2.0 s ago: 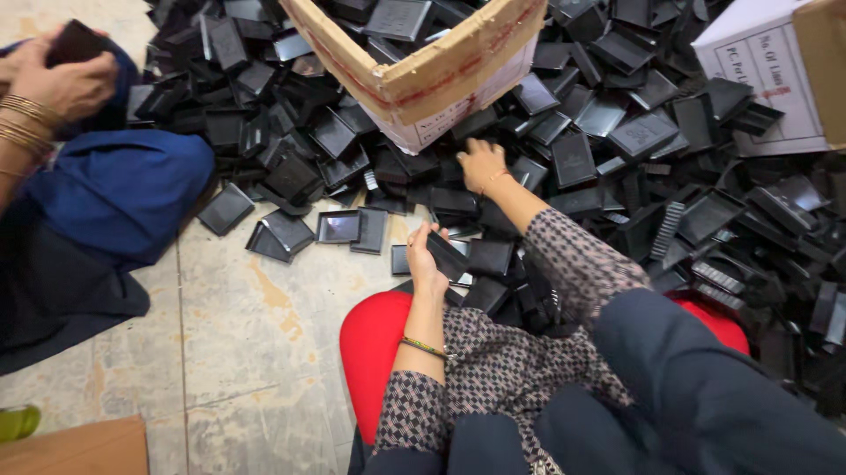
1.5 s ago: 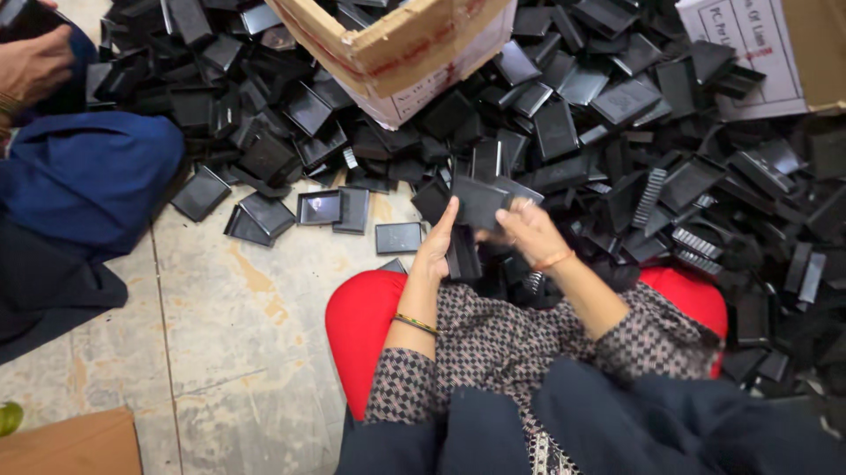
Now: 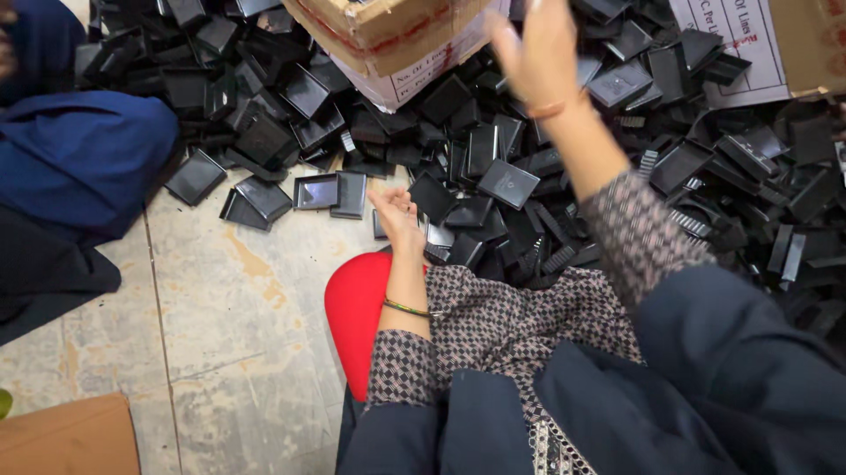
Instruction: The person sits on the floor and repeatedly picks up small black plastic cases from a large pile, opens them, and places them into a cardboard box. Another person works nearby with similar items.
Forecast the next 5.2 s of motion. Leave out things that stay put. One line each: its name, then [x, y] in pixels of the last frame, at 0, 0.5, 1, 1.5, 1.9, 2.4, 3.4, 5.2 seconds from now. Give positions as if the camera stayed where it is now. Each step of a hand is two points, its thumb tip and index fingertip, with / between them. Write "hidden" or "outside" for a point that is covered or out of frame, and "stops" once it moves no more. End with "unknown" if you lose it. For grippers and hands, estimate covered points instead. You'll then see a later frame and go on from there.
black plastic case tray: [508, 183] [470, 218] [453, 219] [441, 228] [454, 224] hidden hidden hidden
black plastic case lid: hidden hidden [526, 174] [447, 217] [457, 215] hidden hidden hidden
left hand: [361, 188]/[395, 185] [479, 189]/[447, 181] [410, 177]/[449, 173] [396, 190]/[438, 185] [412, 181]/[434, 202] [374, 187]/[405, 182] [447, 191]/[439, 191] [379, 185]/[410, 186]
right hand: [491, 26]/outside [475, 238]/[475, 208] [536, 194]/[546, 162] [455, 258]/[458, 214] [463, 245]/[469, 223] [499, 33]/[506, 10] [543, 192]/[545, 181] unknown

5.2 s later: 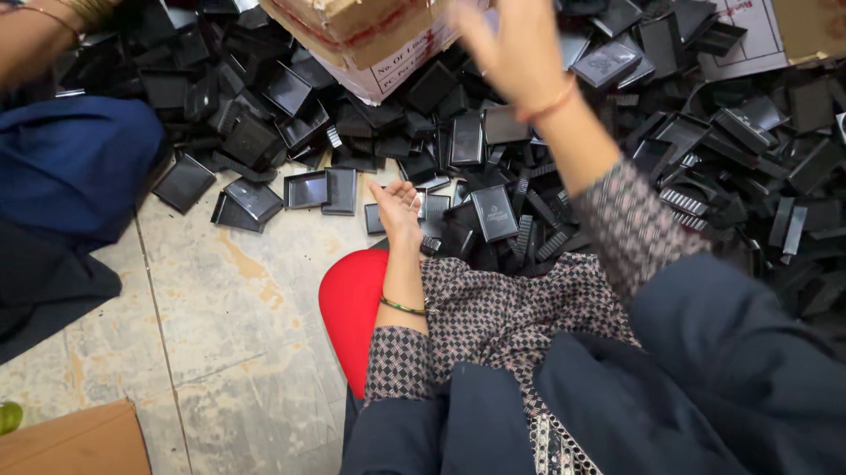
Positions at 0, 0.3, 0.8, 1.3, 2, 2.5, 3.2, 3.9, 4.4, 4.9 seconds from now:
black plastic case tray: [494, 212] [487, 215] [399, 207] [445, 203] [429, 214] [447, 205] [430, 192] [434, 206] [462, 215] hidden
black plastic case lid: hidden hidden [461, 213] [454, 196] [437, 209] [455, 201] [462, 147] [443, 199] [464, 204] hidden
left hand: [370, 180]/[402, 179] [455, 180]/[458, 194] [379, 179]/[367, 180] [436, 177]/[438, 171] [382, 185]/[421, 180] [422, 171]/[429, 180] [393, 172]/[420, 152] [405, 180]/[434, 174] [422, 173]/[422, 197] [294, 223]/[313, 210]

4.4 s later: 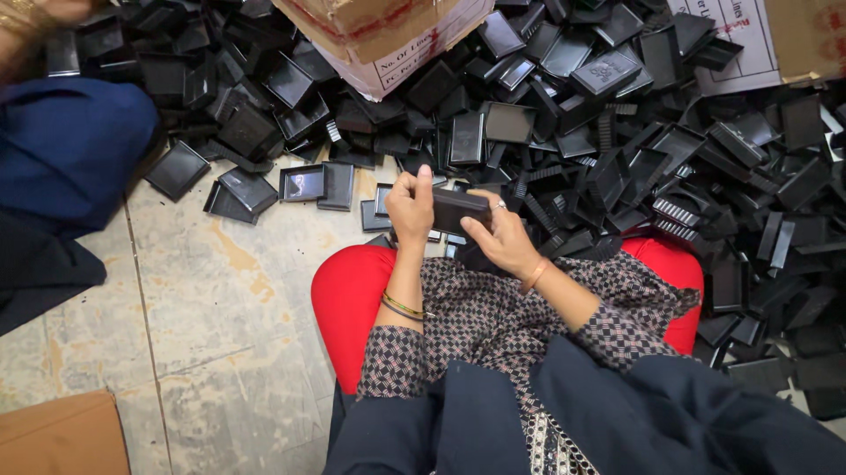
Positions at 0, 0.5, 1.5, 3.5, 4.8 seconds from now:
left hand: [421, 171]/[420, 196] [288, 216]/[308, 204] [380, 172]/[391, 181] [279, 213]/[285, 203] [435, 182]/[457, 201]

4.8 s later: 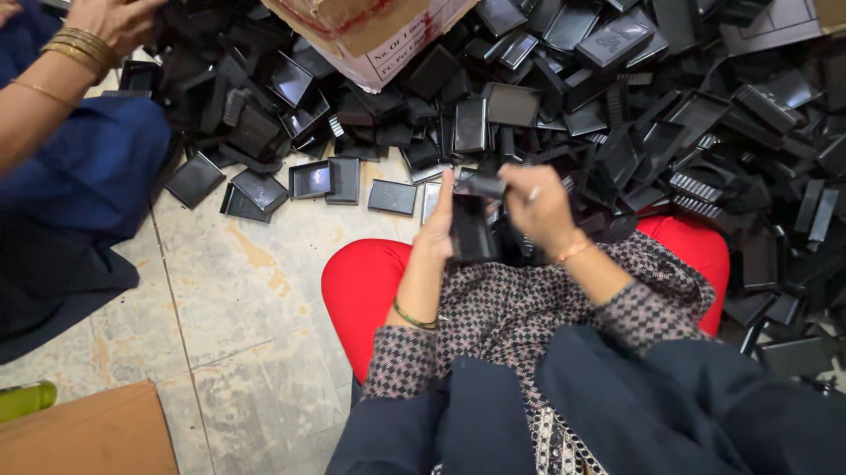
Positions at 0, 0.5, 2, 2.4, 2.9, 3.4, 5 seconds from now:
black plastic case tray: [471, 228] [446, 203] hidden hidden hidden hidden hidden
black plastic case lid: [485, 186] [466, 195] hidden hidden hidden hidden hidden
black plastic case tray: hidden hidden [464, 122] [472, 141] [401, 190] [459, 220] hidden
left hand: [441, 170]/[465, 188] [405, 174]/[440, 156] [355, 174]/[382, 171] [399, 161]/[403, 164] [367, 166]/[386, 153] [450, 164]/[472, 176] [358, 168]/[393, 162]
right hand: [508, 187]/[501, 174] [461, 218]/[464, 184] outside [481, 129]/[472, 122] [453, 149]/[448, 134] [497, 176]/[488, 166] unknown

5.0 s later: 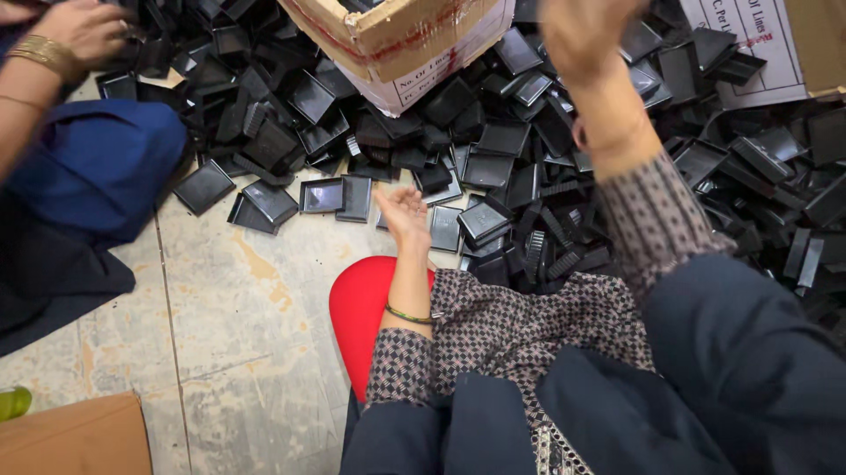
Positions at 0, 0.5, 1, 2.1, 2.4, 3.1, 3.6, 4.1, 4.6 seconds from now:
black plastic case tray: [482, 220] [469, 198] [437, 229] [445, 221] [442, 231] hidden hidden hidden hidden
black plastic case lid: hidden hidden [482, 154] [455, 216] [450, 223] hidden hidden hidden hidden
black plastic case tray: hidden hidden hidden [471, 191] [471, 191] [471, 191] [470, 184] [444, 209] [387, 216]
left hand: [368, 186]/[403, 183] [452, 179]/[439, 179] [425, 181]/[429, 189] [410, 182]/[445, 178] [396, 192]/[437, 201] [359, 192]/[390, 188] [400, 174]/[415, 178] [418, 173]/[415, 160] [331, 196]/[365, 180]

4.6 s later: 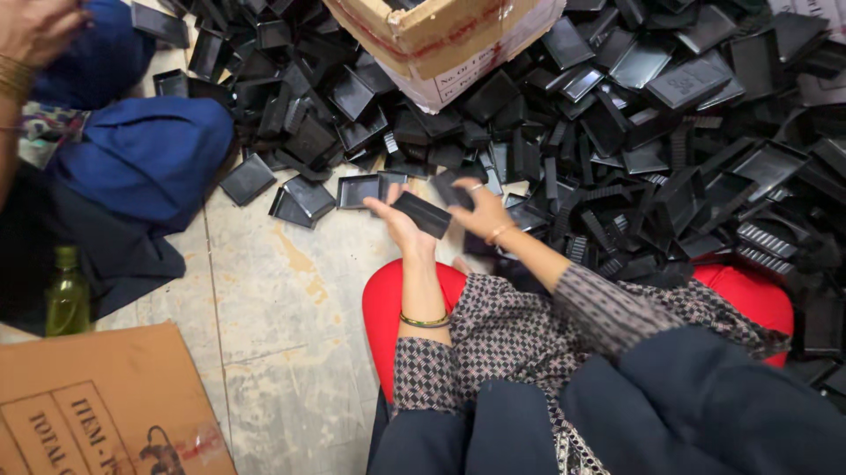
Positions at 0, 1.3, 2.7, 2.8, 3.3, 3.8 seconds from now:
black plastic case tray: hidden hidden [541, 159] [533, 179] [435, 193] [472, 179]
black plastic case lid: hidden hidden hidden [465, 224] [468, 219] [528, 178]
left hand: [367, 192]/[401, 176] [382, 193]/[413, 183] [480, 182]/[479, 185] [485, 183]/[467, 184] [399, 182]/[396, 171] [483, 208]/[457, 151]
right hand: [444, 214]/[449, 183] [494, 58]/[504, 52] [525, 174]/[539, 169] [517, 187]/[521, 177] [466, 232]/[462, 223] [555, 167]/[535, 131]

